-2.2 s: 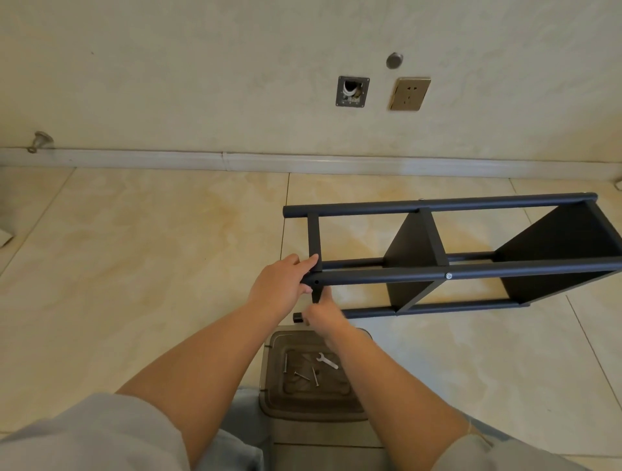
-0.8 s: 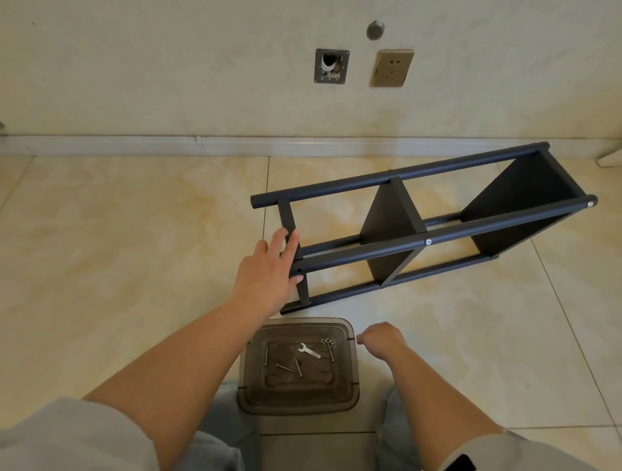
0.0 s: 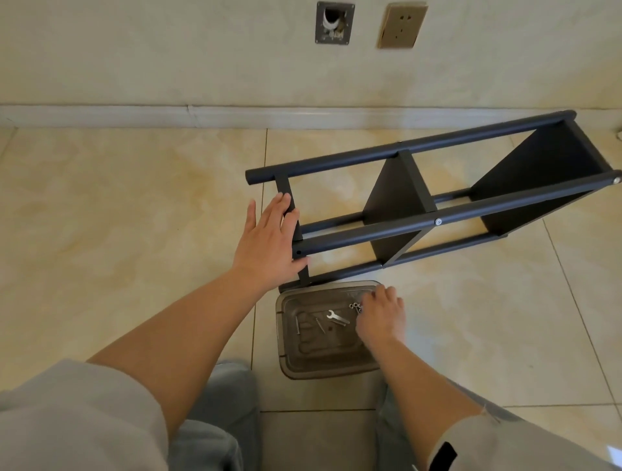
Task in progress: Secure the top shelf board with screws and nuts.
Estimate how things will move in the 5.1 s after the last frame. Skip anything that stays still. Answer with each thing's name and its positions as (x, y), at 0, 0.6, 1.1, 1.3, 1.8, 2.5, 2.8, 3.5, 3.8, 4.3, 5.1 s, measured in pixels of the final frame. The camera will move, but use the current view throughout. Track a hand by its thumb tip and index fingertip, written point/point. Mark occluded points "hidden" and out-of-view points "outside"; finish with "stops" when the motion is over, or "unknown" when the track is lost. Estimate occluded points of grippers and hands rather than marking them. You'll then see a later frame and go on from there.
long silver screw: (320, 324) hidden hidden hidden (312, 293) (307, 260) (307, 256) (294, 259) (297, 253) hidden hidden
left hand: (313, 251)/(296, 202) (312, 254)/(294, 212) (311, 256)/(293, 214) (314, 251)/(297, 204) (309, 256)/(300, 205) (309, 255)/(307, 227) (311, 256)/(305, 220) (308, 250)/(295, 196) stops
right hand: (362, 307)/(365, 292) (315, 325)/(320, 321) (316, 331)/(320, 329) (319, 314)/(318, 316) (317, 285)/(306, 286) (307, 277)/(299, 274) (307, 271)/(299, 270) (299, 255)/(293, 246) (299, 248)/(300, 245) (298, 248)/(300, 248) (298, 254)/(294, 243)

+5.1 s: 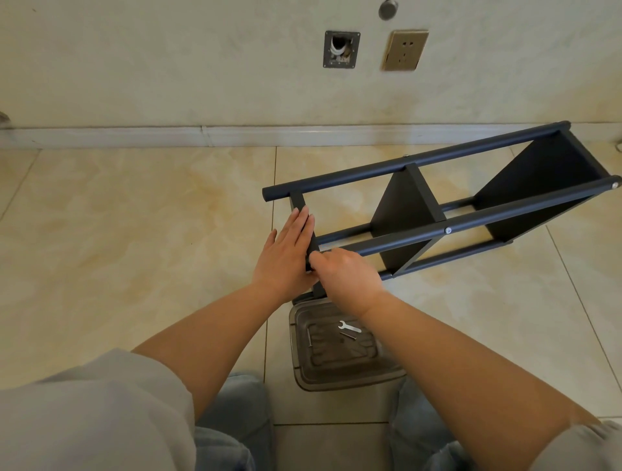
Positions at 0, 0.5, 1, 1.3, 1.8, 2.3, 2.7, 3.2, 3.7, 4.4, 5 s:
left hand: (321, 262)/(308, 211) (320, 262)/(309, 210) (321, 265)/(309, 211) (320, 264)/(308, 212) (318, 264)/(307, 212) (317, 263)/(307, 212) (319, 265)/(306, 212) (322, 258)/(307, 212) (327, 254)/(316, 212) (327, 253)/(319, 212) (329, 254)/(321, 214)
right hand: (314, 266)/(309, 255) (309, 260)/(313, 253) (312, 262)/(316, 253) (313, 260)/(318, 252) (313, 262)/(315, 253) (309, 258)/(320, 251) (316, 259)/(313, 250) (308, 259)/(327, 248) (340, 286)/(346, 290) (370, 338)/(370, 334) (361, 322)/(362, 317)

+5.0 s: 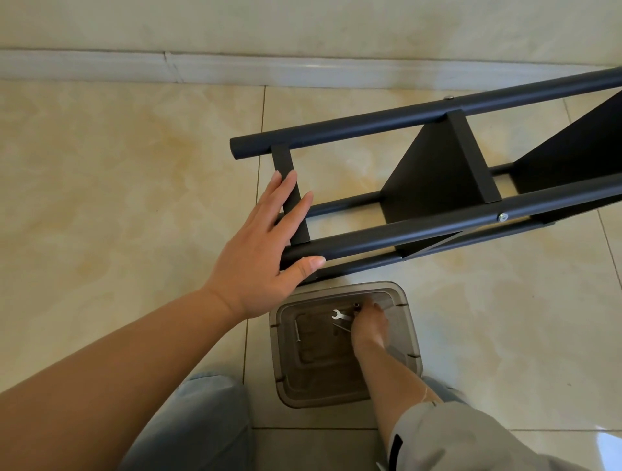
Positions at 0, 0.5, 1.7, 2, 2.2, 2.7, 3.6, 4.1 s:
black three-tier shelf rack: (447, 185) (447, 185) (447, 185) (446, 203) (443, 211) (449, 209) (455, 211) (462, 214)
small silver nut: hidden hidden (324, 231) (307, 245) (296, 245) hidden hidden hidden
left hand: (323, 254)/(313, 189) (325, 254)/(316, 189) (327, 267)/(300, 183) (307, 276)/(290, 186) (294, 279)/(277, 189) (293, 275)/(274, 188) (290, 279)/(272, 189) (289, 280)/(274, 191)
right hand: (361, 315)/(362, 309) (339, 322)/(341, 319) (329, 227)/(320, 231) (312, 238)/(302, 232) (298, 243)/(292, 236) (279, 238)/(289, 245) (281, 246)/(285, 254) (278, 245)/(289, 253)

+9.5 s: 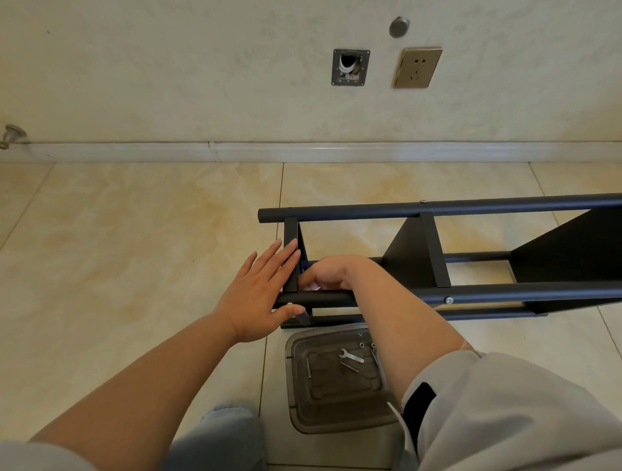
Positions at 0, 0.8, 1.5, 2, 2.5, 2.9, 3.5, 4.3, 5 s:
black three-tier shelf rack: (424, 263) (424, 263) (424, 263) (424, 263) (424, 263) (424, 263) (424, 263) (427, 262) (434, 247)
left hand: (307, 304)/(298, 247) (306, 302)/(299, 247) (306, 301)/(300, 247) (307, 300)/(301, 247) (306, 298)/(301, 247) (308, 299)/(301, 246) (308, 299)/(301, 246) (301, 272)/(274, 240) (300, 257)/(279, 233)
right hand: (297, 286)/(303, 294) (297, 287)/(299, 296) (297, 288)/(300, 297) (300, 289)/(308, 293) (302, 288)/(305, 295) (299, 289)/(298, 295) (297, 290)/(297, 295) (343, 217)/(339, 190) (358, 207)/(350, 190)

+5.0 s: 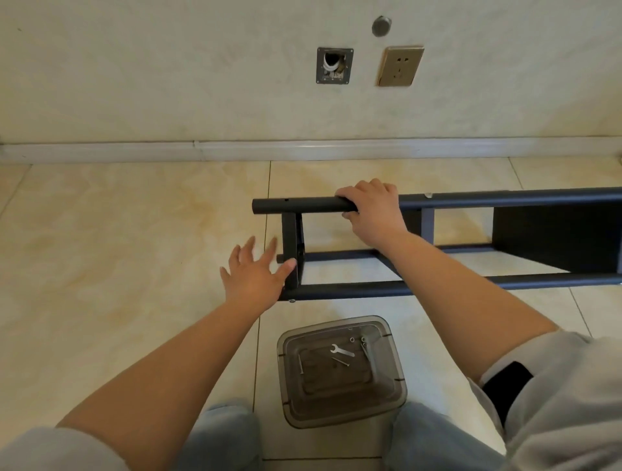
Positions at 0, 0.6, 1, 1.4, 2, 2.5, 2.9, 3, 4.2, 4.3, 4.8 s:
black three-tier shelf rack: (418, 243) (395, 234) (394, 235) (399, 243) (393, 245) stops
long silver screw: (340, 361) (340, 361) (340, 361) (340, 361) (340, 361) (335, 357) (322, 338) (321, 328) (311, 320) (309, 320) hidden
left hand: (289, 256)/(267, 233) (280, 273)/(280, 260) (290, 292)/(290, 279) (304, 311)/(303, 294) (312, 315)/(316, 274) (316, 318)/(313, 278) (320, 316)/(312, 271) (322, 316)/(313, 273) (316, 317)/(311, 276) (312, 319)/(311, 278) (308, 322)/(309, 277)
right hand: (344, 206)/(336, 189) (343, 270)/(332, 258) (350, 289)/(340, 277) (363, 300)/(356, 284) (347, 368)/(345, 363) (346, 358)/(345, 358) (325, 349)/(317, 347) (323, 341)/(314, 342) (306, 321)/(305, 316) (303, 320)/(304, 317) (302, 331)/(308, 327)

